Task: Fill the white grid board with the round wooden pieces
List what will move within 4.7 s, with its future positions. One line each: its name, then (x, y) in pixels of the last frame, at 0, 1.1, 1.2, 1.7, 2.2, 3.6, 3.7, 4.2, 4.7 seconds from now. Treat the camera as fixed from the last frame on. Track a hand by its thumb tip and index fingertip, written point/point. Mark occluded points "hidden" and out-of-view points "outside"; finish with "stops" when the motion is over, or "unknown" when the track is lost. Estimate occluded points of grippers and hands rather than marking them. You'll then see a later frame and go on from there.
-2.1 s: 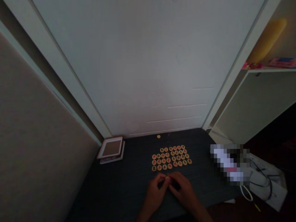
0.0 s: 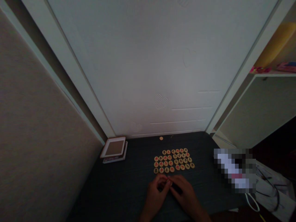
round wooden chess piece: (169, 181) (171, 180) (172, 180) (171, 182) (171, 183) (159, 150) (160, 150) stops
left hand: (171, 182)/(170, 182) (172, 186)/(173, 180) (173, 187)/(173, 181) (174, 186)/(174, 182) (173, 185)/(173, 183) (161, 149)/(159, 150) (161, 150)/(160, 150) (162, 152)/(160, 152) (163, 140)/(163, 137)
right hand: (171, 188)/(167, 180) (173, 181)/(171, 179) (172, 182)/(171, 180) (173, 181)/(172, 183) (174, 181)/(172, 183) (176, 179)/(173, 181) stops

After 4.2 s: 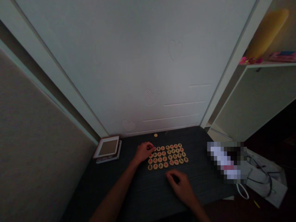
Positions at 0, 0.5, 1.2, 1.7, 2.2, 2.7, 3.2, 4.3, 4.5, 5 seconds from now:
round wooden chess piece: (155, 135) (155, 135) (157, 135) (163, 174) (164, 180) (163, 179) (165, 177) (164, 175) stops
left hand: (155, 149)/(154, 149) (157, 137)/(157, 134) (160, 136)/(161, 133) (164, 178)/(164, 171) (167, 181)/(166, 176) (165, 179)/(165, 183) (164, 177)/(166, 177) (163, 178)/(165, 171) stops
right hand: (168, 174)/(165, 177) (168, 173)/(166, 176) (169, 173)/(167, 176) (169, 178)/(166, 171) (166, 184)/(162, 180) (165, 186)/(163, 179) (164, 184)/(162, 174) (165, 179)/(164, 173) stops

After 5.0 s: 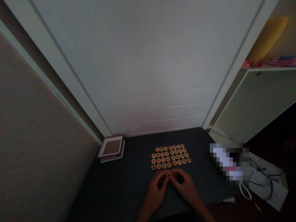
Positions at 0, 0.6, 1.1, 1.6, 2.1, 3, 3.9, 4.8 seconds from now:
round wooden chess piece: (168, 175) (165, 172) (151, 147) (152, 148) (153, 149) stops
left hand: (168, 179)/(170, 172) (166, 174)/(166, 169) (152, 146)/(152, 147) (153, 147)/(153, 148) (154, 148)/(154, 148) (154, 152)/(154, 148) (153, 149)/(153, 149) (151, 157)/(151, 152)
right hand: (170, 177)/(169, 175) (174, 173)/(171, 175) (174, 173)/(172, 175) (174, 173)/(172, 175) (174, 173)/(172, 175) (174, 173)/(172, 175) stops

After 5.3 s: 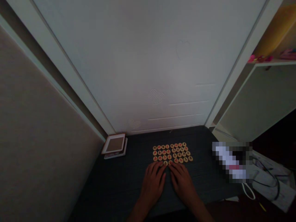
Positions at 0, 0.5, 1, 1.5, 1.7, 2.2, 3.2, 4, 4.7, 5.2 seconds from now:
printed cardboard box lid: (114, 144) (114, 144) (114, 144) (114, 144) (114, 144) (114, 144) (114, 144) (113, 144) (164, 166) (159, 179)
left hand: (163, 175)/(168, 166) (164, 176)/(168, 166) (164, 176)/(168, 166) (163, 175)/(164, 165) (162, 175)/(164, 165) (161, 173)/(163, 165) (131, 160)/(131, 155) (116, 153)/(120, 151) (162, 190)/(170, 190) (145, 184)/(141, 164)
right hand: (174, 174)/(168, 166) (173, 174)/(168, 165) (173, 174)/(168, 164) (170, 174)/(166, 165) (170, 175)/(166, 166) (173, 173)/(169, 169) (172, 172)/(173, 178) (172, 172)/(173, 178) (176, 162)/(176, 152) (177, 182)/(170, 179)

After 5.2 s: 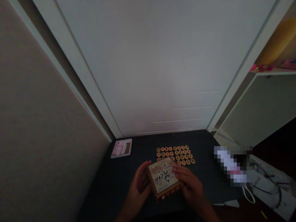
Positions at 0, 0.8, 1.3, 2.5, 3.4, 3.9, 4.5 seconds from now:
printed cardboard box lid: (165, 178) (171, 175) (175, 172) (159, 154) (161, 138) stops
left hand: (152, 182)/(148, 164) (155, 180)/(162, 172) (158, 183)/(161, 173) (147, 156)/(149, 155) (153, 142)/(151, 135) (154, 143)/(152, 136) (141, 146)/(140, 142)
right hand: (182, 182)/(175, 178) (181, 181)/(183, 181) (183, 172)/(187, 162) (179, 160)/(179, 149) (187, 172)/(183, 169) (187, 171)/(183, 170) (186, 172)/(182, 173)

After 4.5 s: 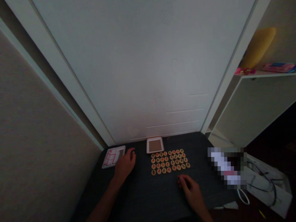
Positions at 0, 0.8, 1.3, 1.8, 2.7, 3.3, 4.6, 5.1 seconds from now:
white cardboard box base: (114, 157) (117, 161) (155, 182) (161, 202) (163, 206) stops
folded white sheet with red grid: (111, 157) (115, 160) (151, 178) (157, 198) (162, 198) (164, 200) (161, 202) (162, 202)
left hand: (134, 153)/(134, 149) (120, 170)/(122, 167) (152, 204)/(159, 201) (150, 197)/(149, 191) (156, 188)/(155, 188) (159, 189)/(161, 196) (152, 195)/(153, 198) (155, 202)/(161, 195)
right hand: (181, 178)/(178, 180) (182, 179)/(178, 180) (169, 180)/(168, 170) (169, 192)/(169, 184) (174, 189)/(171, 182) (168, 192)/(167, 194) (169, 195)/(169, 198) (171, 197)/(167, 194)

